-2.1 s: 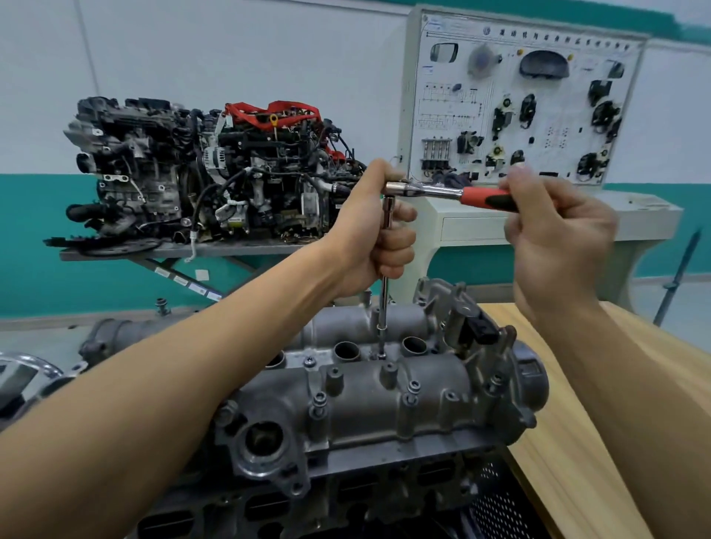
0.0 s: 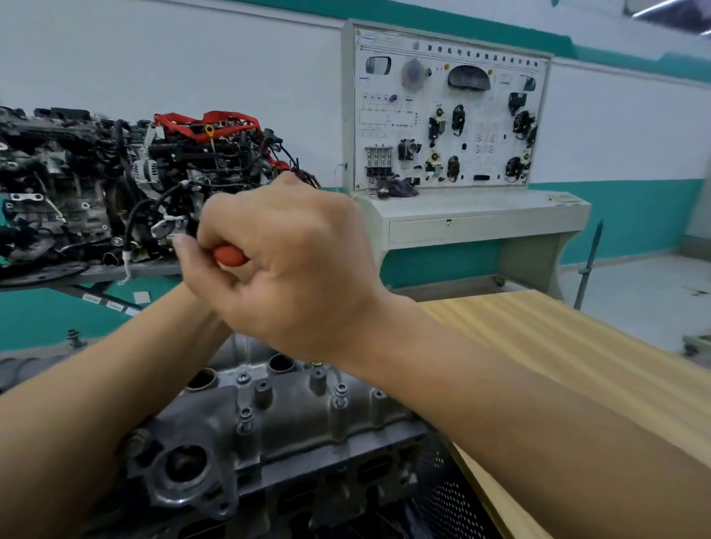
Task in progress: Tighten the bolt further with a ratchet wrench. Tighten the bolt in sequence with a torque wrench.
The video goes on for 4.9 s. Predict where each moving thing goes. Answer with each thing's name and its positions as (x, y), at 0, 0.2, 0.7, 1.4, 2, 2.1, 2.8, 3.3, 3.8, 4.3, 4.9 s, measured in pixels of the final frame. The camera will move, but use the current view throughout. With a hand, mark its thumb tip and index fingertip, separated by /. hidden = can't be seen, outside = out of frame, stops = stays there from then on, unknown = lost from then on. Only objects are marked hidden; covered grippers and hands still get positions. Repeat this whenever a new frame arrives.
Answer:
ratchet wrench with red and black handle: (230, 255) (337, 205) (367, 214) (370, 204) (386, 205) (380, 203) outside outside outside outside outside
chrome socket extension bar: hidden (301, 275) (309, 280) (314, 274) (317, 278) (314, 277) (626, 368) outside outside outside outside
small chrome bit socket: hidden (313, 344) (315, 348) (316, 346) (318, 344) (317, 346) (523, 439) hidden hidden hidden hidden
right hand: (222, 228)/(246, 247) (376, 176)/(365, 201) (417, 188)/(432, 218) (400, 186)/(405, 206) (422, 195)/(439, 208) (416, 194)/(426, 199) outside/(700, 285) outside outside outside outside

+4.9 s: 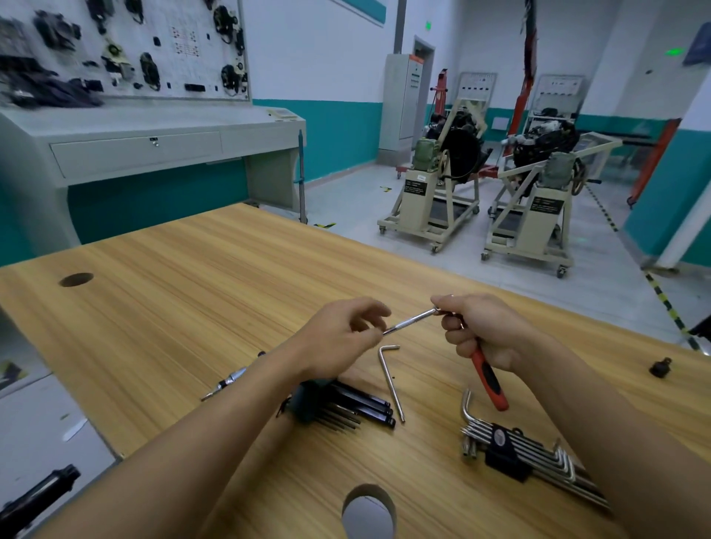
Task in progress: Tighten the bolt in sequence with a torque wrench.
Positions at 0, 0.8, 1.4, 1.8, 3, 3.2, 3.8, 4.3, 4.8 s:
ratchet wrench with red and black handle: (478, 356) (439, 364) (417, 329) hidden hidden hidden hidden hidden hidden
chrome socket extension bar: (400, 326) (352, 306) (305, 294) (272, 270) outside hidden outside outside outside
small chrome bit socket: hidden (340, 361) (340, 361) (340, 361) outside outside outside outside outside
left hand: (378, 329)/(390, 318) (359, 300)/(367, 308) (314, 282)/(319, 287) (280, 258)/(287, 261) outside unknown
right hand: (428, 300)/(436, 311) (417, 334)/(415, 333) (339, 317)/(354, 318) (340, 323)/(332, 316) outside outside outside outside outside

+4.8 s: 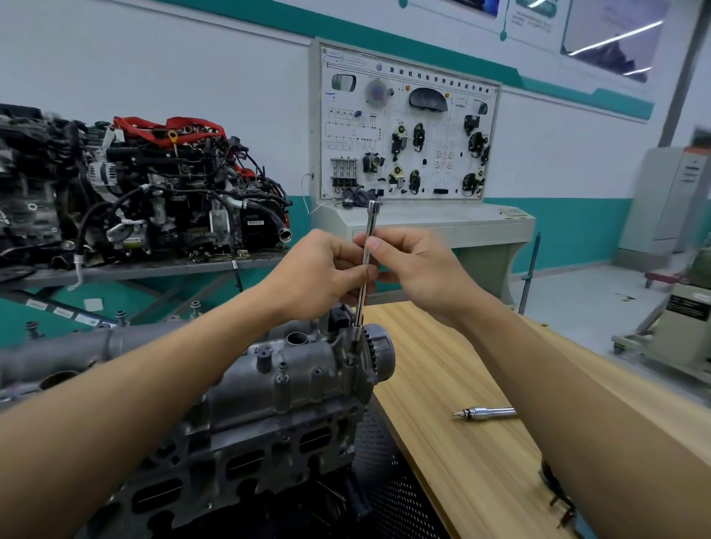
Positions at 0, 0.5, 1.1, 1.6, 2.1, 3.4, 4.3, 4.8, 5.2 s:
chrome socket extension bar: (366, 263) (362, 266) (365, 265) (362, 267) (363, 267) (365, 272) (358, 274) (350, 239) (249, 214)
small chrome bit socket: (358, 336) (355, 336) (355, 338) (352, 341) (355, 339) (353, 343) (351, 343) (342, 303) (247, 277)
left hand: (373, 267)/(374, 279) (368, 282)/(380, 289) (381, 293)/(372, 298) (367, 296)/(372, 293) (370, 297)/(369, 310) (365, 295)/(371, 305) (389, 315)/(370, 304) (362, 271)/(357, 285) (265, 233)/(258, 247)
right hand: (368, 241)/(351, 248) (363, 235)/(351, 238) (351, 244)/(370, 246) (345, 241)/(359, 242) (359, 252)/(351, 254) (360, 246)/(350, 247) (356, 252)/(350, 257) (344, 217)/(338, 227) (247, 185)/(241, 206)

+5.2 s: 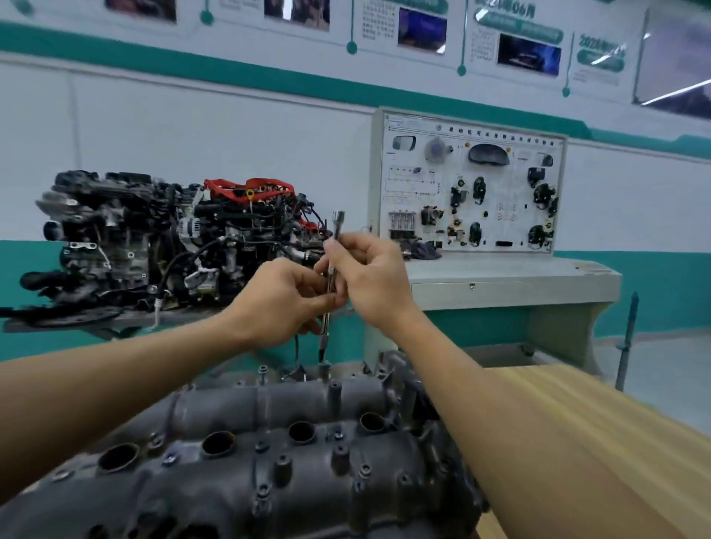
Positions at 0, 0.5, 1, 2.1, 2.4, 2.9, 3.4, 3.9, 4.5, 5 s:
chrome socket extension bar: (331, 275) (330, 285) (325, 287) (340, 287) (337, 289) stops
left hand: (346, 296)/(338, 312) (343, 294)/(342, 311) (339, 298)/(340, 309) (347, 316)/(339, 321) (339, 314)/(344, 324) (339, 301)/(342, 310) (339, 302)/(340, 311) (339, 307)/(340, 314) (342, 313)/(344, 318) (334, 307)/(346, 310)
right hand: (332, 244)/(324, 266) (323, 257)/(318, 272) (323, 263)/(315, 267) (334, 279)/(341, 273) (341, 265)/(325, 270) (342, 259)/(323, 267) (338, 262)/(324, 275) (338, 262)/(326, 274) (332, 276)/(327, 268) (337, 264)/(323, 267)

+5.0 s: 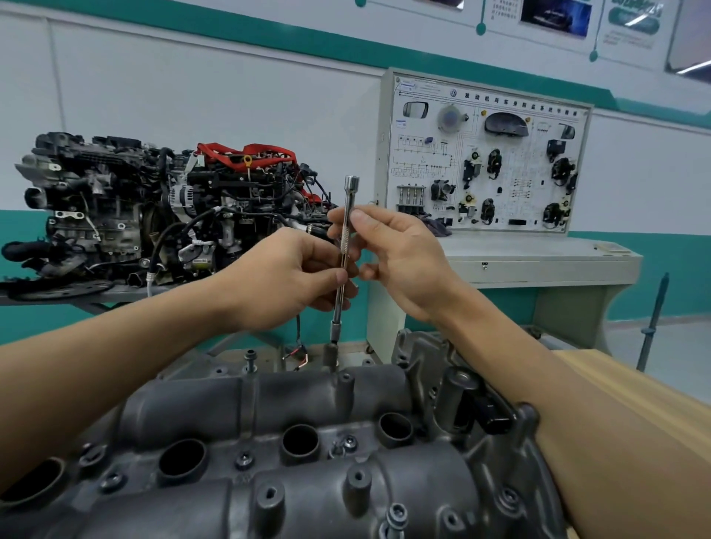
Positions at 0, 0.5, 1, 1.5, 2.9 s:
left hand: (343, 274)/(359, 278) (348, 273)/(357, 285) (350, 279)/(363, 286) (347, 277)/(358, 288) (363, 291)/(350, 302)
right hand: (349, 215)/(329, 219) (346, 217)/(327, 221) (352, 212)/(330, 218) (353, 211)/(331, 217) (339, 230)/(343, 242)

